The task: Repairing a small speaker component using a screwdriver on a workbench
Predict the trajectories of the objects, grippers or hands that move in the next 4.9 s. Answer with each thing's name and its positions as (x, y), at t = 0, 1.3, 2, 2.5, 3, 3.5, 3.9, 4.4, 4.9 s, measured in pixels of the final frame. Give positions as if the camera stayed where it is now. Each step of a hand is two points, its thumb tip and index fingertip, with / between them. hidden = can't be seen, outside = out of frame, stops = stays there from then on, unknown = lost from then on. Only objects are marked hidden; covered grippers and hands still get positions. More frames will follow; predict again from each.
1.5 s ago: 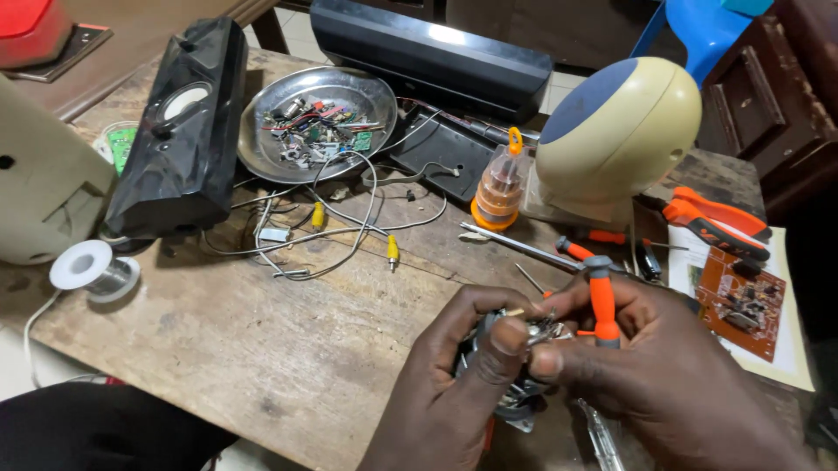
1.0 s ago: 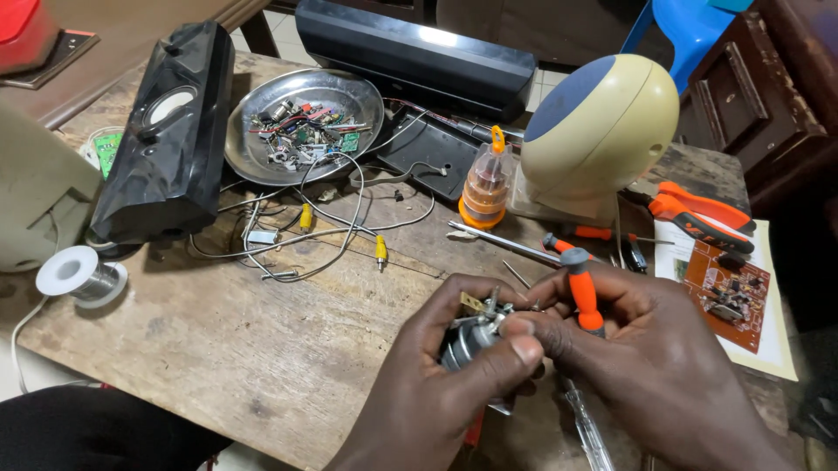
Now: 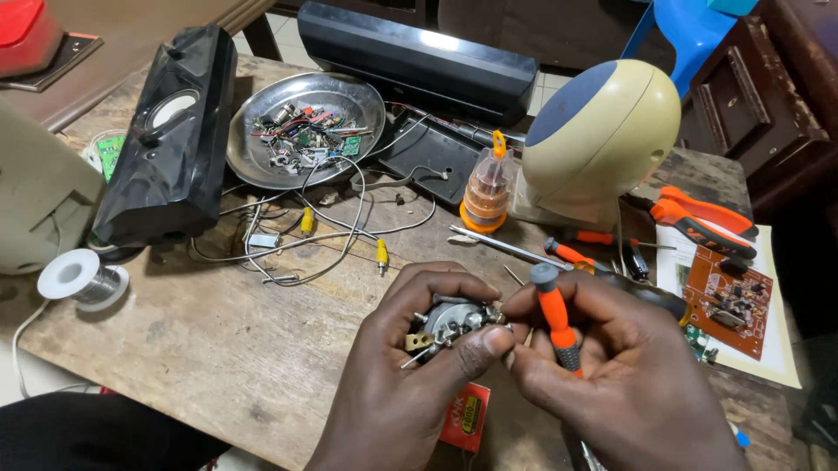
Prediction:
small round speaker with screws on its magnet: (456, 332) (479, 372) (473, 348) (473, 337) (495, 342) (487, 341) (476, 345) (474, 329) (478, 337)
small orange and grey screwdriver: (560, 330) (591, 338) (595, 313) (561, 309) (530, 322) (533, 332) (537, 312) (571, 312) (583, 321)
left hand: (503, 330)/(493, 298) (523, 333)/(529, 323) (505, 311)/(493, 302) (401, 248)/(500, 264) (463, 301)/(498, 261) (481, 302)/(499, 264) (483, 298)/(508, 266) (441, 274)/(481, 258) (451, 279)/(498, 270)
right hand: (513, 349)/(507, 317) (530, 347)/(528, 361) (539, 314)/(520, 314) (518, 312)/(488, 298) (462, 356)/(485, 267) (475, 345)/(490, 315) (501, 319)/(489, 274) (511, 363)/(504, 288) (523, 344)/(511, 308)

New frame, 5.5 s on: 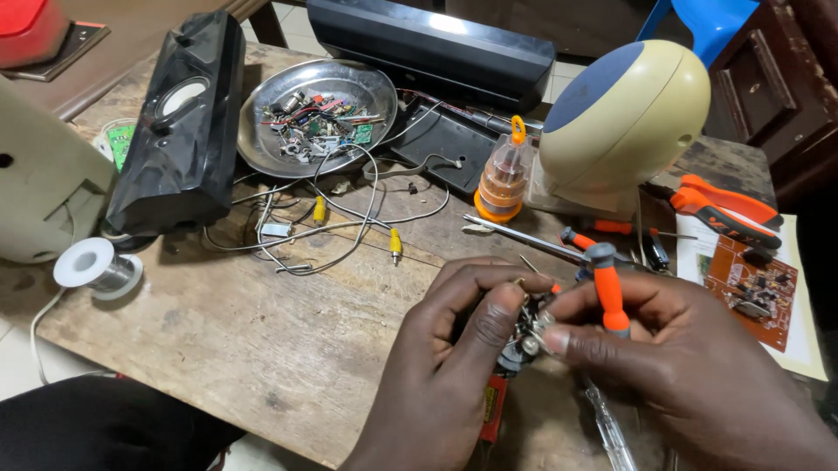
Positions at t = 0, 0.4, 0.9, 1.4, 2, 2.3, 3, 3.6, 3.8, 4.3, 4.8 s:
small round speaker with screws on its magnet: (515, 334) (507, 334) (498, 340) (493, 346) (488, 349) (483, 341) (465, 318) (482, 329) stops
small orange and grey screwdriver: (613, 309) (617, 293) (570, 303) (559, 322) (575, 311) (590, 297) (569, 311) (600, 322) (601, 320) (582, 323) (572, 326)
left hand: (514, 288)/(547, 281) (456, 268)/(523, 269) (471, 288)/(514, 261) (491, 305)/(507, 285) (490, 303)/(516, 266) (477, 288)/(491, 273) (431, 262)/(482, 264) (454, 265)/(490, 266) (449, 263)/(485, 263) (446, 264)/(489, 262) (455, 266)/(486, 264)
right hand: (541, 339)/(545, 321) (548, 297)/(545, 291) (521, 320)/(494, 284) (516, 331)/(515, 315) (515, 337)/(507, 308) (539, 308)/(509, 300) (496, 361)/(491, 276) (514, 347)/(515, 301) (511, 344)/(514, 306) (517, 351)/(520, 309) (511, 351)/(520, 311)

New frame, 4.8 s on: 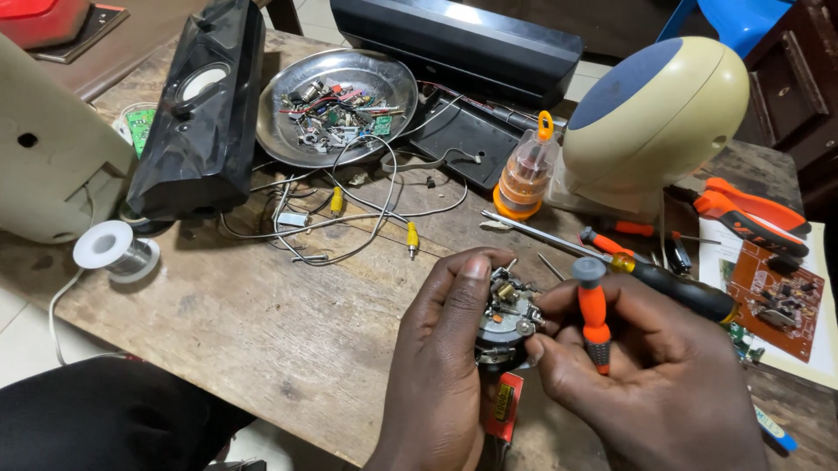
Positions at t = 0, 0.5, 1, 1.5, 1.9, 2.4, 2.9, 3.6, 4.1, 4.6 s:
small round speaker with screws on its magnet: (504, 324) (506, 321) (504, 316) (507, 327) (508, 331) (522, 337) (517, 339) (504, 336) (517, 347) (464, 309)
small orange and grey screwdriver: (596, 327) (602, 319) (606, 325) (606, 320) (625, 291) (609, 304) (610, 322) (618, 315) (605, 324) (576, 311)
left hand: (480, 262)/(511, 261) (508, 277)/(531, 266) (532, 285)/(532, 266) (537, 285)/(547, 289) (489, 263)/(526, 273) (537, 279)/(556, 294) (539, 285)/(550, 300) (495, 263)/(529, 278) (534, 289)/(543, 300) (464, 255)/(472, 249)
right hand: (531, 350)/(542, 310) (555, 346)/(563, 321) (555, 352)/(558, 316) (550, 336)/(546, 304) (578, 308)/(563, 282) (571, 323)/(559, 325) (554, 340)/(545, 316) (554, 326)/(551, 305) (544, 342)/(538, 319) (568, 324)/(559, 283)

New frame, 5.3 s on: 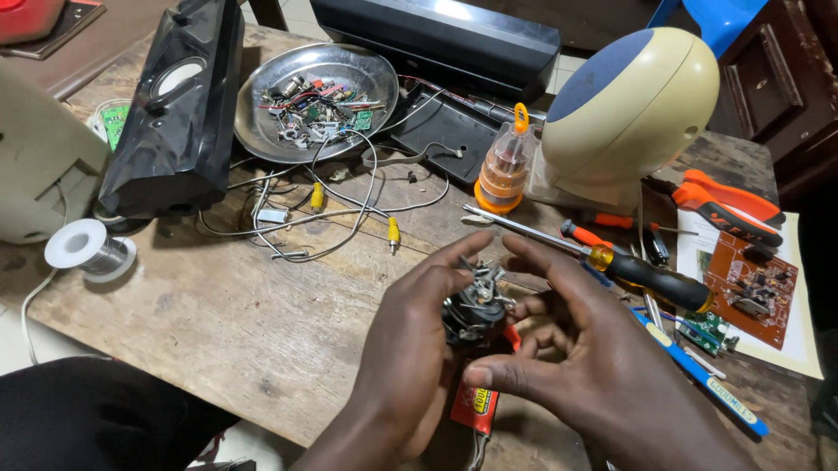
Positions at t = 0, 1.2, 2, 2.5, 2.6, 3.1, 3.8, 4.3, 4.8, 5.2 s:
small round speaker with screws on its magnet: (471, 307) (474, 313) (470, 311) (463, 308) (463, 308) (468, 313) (480, 313) (534, 343) (524, 319) (517, 310)
left hand: (461, 279)/(504, 226) (468, 257)/(511, 248) (478, 278)/(485, 252) (460, 276)/(480, 248) (456, 279)/(484, 245) (466, 283)/(486, 252) (472, 280)/(498, 261) (567, 349)/(596, 241) (557, 344)/(610, 274) (560, 331)/(565, 251)
right hand: (470, 379)/(494, 233) (488, 295)/(464, 254) (496, 305)/(494, 277) (503, 325)/(497, 267) (508, 328)/(501, 266) (501, 324)/(501, 297) (525, 299)/(508, 284) (548, 260)/(510, 231) (541, 276)/(526, 256) (537, 295)/(512, 254)

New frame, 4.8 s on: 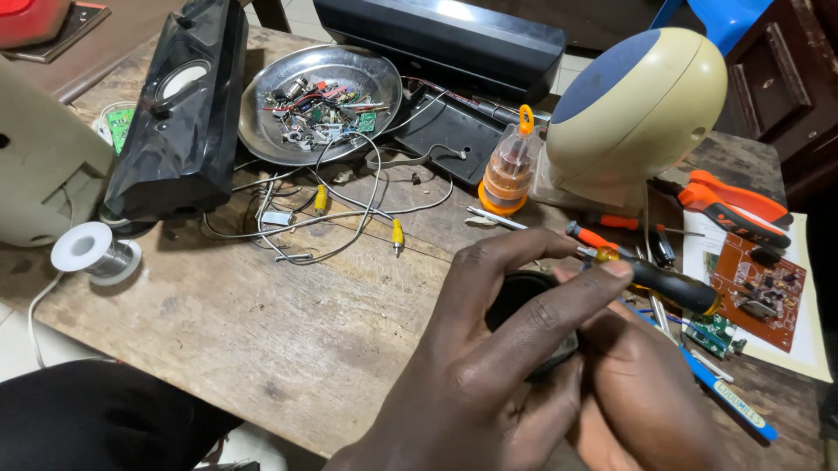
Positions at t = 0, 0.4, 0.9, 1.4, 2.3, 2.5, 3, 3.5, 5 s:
small round speaker with screws on its magnet: (530, 322) (522, 314) (511, 317) (543, 329) (506, 345) (505, 360) (492, 318) (497, 329) (481, 333)
long silver screw: (293, 258) (293, 258) (293, 258) (307, 260) (437, 278) (497, 291) hidden hidden hidden
left hand: (563, 347)/(617, 278) (567, 335)/(571, 254) (540, 323)/(532, 210) (288, 262)/(301, 259) (418, 282)/(422, 254) (489, 282)/(495, 259) (527, 302)/(511, 256) (502, 301)/(520, 258) (463, 286)/(525, 255)
right hand: (546, 279)/(531, 259) (542, 298)/(517, 257) (548, 271)/(530, 299) (572, 257)/(553, 285) (538, 272)/(507, 303) (515, 283)/(491, 299) (535, 268)/(518, 281) (507, 294)/(495, 292) (507, 299)/(488, 300)

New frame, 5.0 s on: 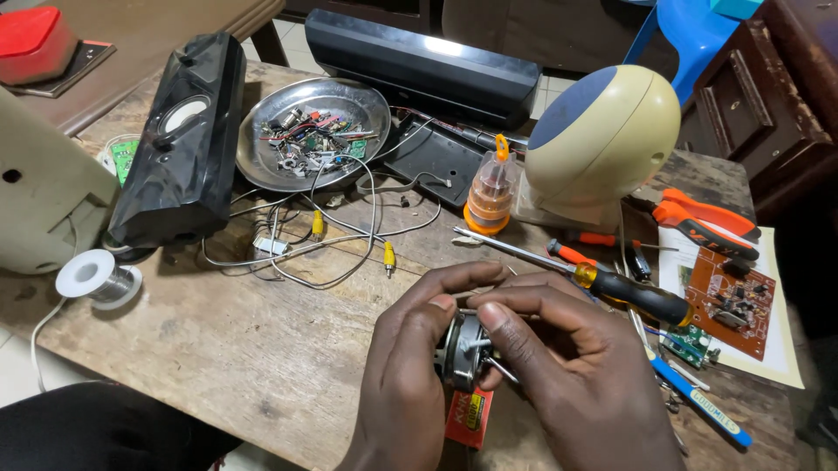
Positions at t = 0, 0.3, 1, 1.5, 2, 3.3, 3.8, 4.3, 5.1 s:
small round speaker with screws on its magnet: (463, 349) (443, 348) (452, 327) (429, 322) (419, 315) (429, 315) (418, 318) (419, 322) (411, 334)
left hand: (445, 305)/(505, 275) (428, 293)/(468, 278) (418, 251)/(449, 277) (386, 239)/(434, 261) (446, 286)/(424, 271) (439, 353)/(429, 263) (422, 347)/(423, 263) (357, 378)/(426, 279) (406, 321)/(415, 332)
right hand: (487, 316)/(470, 318) (476, 317)/(466, 307) (478, 332)/(459, 301) (481, 327)/(466, 296) (646, 324)/(628, 305) (569, 365)/(569, 345) (596, 358)/(574, 341) (563, 360)/(560, 355) (443, 357)/(446, 319)

